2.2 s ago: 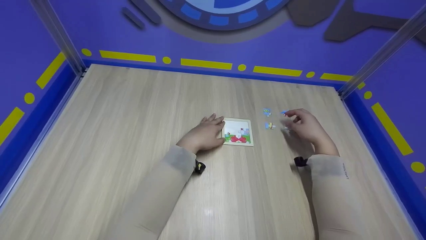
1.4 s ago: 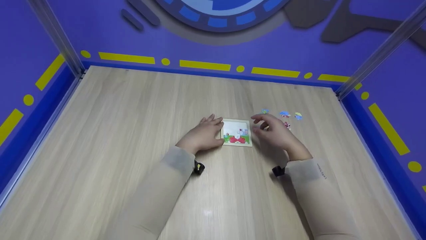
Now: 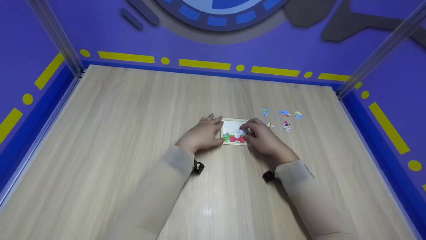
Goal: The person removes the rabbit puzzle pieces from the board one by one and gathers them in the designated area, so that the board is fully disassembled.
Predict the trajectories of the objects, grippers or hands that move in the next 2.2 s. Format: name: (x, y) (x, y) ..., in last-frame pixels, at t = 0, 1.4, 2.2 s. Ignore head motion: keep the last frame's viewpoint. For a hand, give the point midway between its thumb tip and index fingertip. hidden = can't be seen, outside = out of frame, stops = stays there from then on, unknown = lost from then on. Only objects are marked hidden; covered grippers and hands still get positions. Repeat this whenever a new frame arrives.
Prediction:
pale blue and pink puzzle piece: (242, 132) (242, 129) (262, 125)
right hand: (244, 135) (245, 131) (265, 127)

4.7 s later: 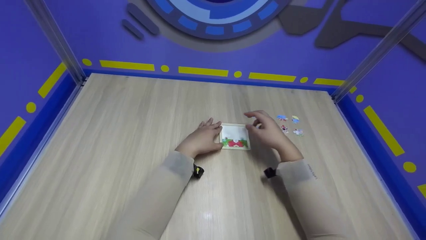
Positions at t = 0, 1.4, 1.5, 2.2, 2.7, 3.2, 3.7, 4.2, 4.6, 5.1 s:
green corner puzzle piece: (225, 142) (225, 142) (225, 142) (227, 142) (226, 142) (226, 142) (229, 142) (236, 141) (250, 140) (264, 143)
right hand: (248, 123) (229, 144) (229, 144) (229, 143) (229, 143) (228, 145) (231, 144) (238, 141) (252, 141) (265, 145)

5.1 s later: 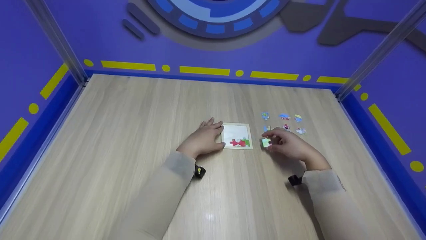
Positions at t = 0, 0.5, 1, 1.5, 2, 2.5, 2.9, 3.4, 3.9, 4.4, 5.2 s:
right hand: (267, 145) (270, 147) (271, 148) (272, 146) (259, 139) (243, 140) (239, 143) (238, 145) (239, 145) (238, 145) (242, 142)

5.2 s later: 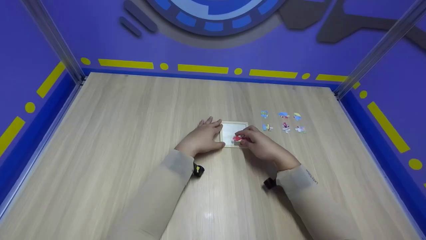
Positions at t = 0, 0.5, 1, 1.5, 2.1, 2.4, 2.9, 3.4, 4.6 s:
red puzzle piece: (238, 139) (257, 137) (281, 141) (288, 144) stops
right hand: (240, 141) (259, 139) (282, 143) (289, 147) (289, 146) (281, 141) (255, 129) (242, 139) (245, 145)

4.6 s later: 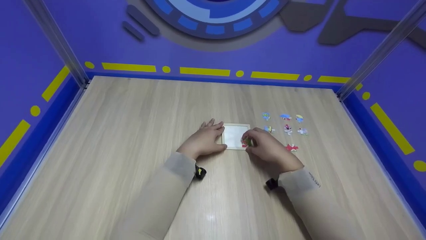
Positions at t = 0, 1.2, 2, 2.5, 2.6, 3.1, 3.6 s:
green and red corner puzzle piece: (246, 142) (247, 140) (272, 142) (298, 141) (300, 141) (306, 145) (308, 147)
right hand: (247, 147) (248, 141) (274, 142) (298, 143) (300, 143) (304, 147) (307, 149)

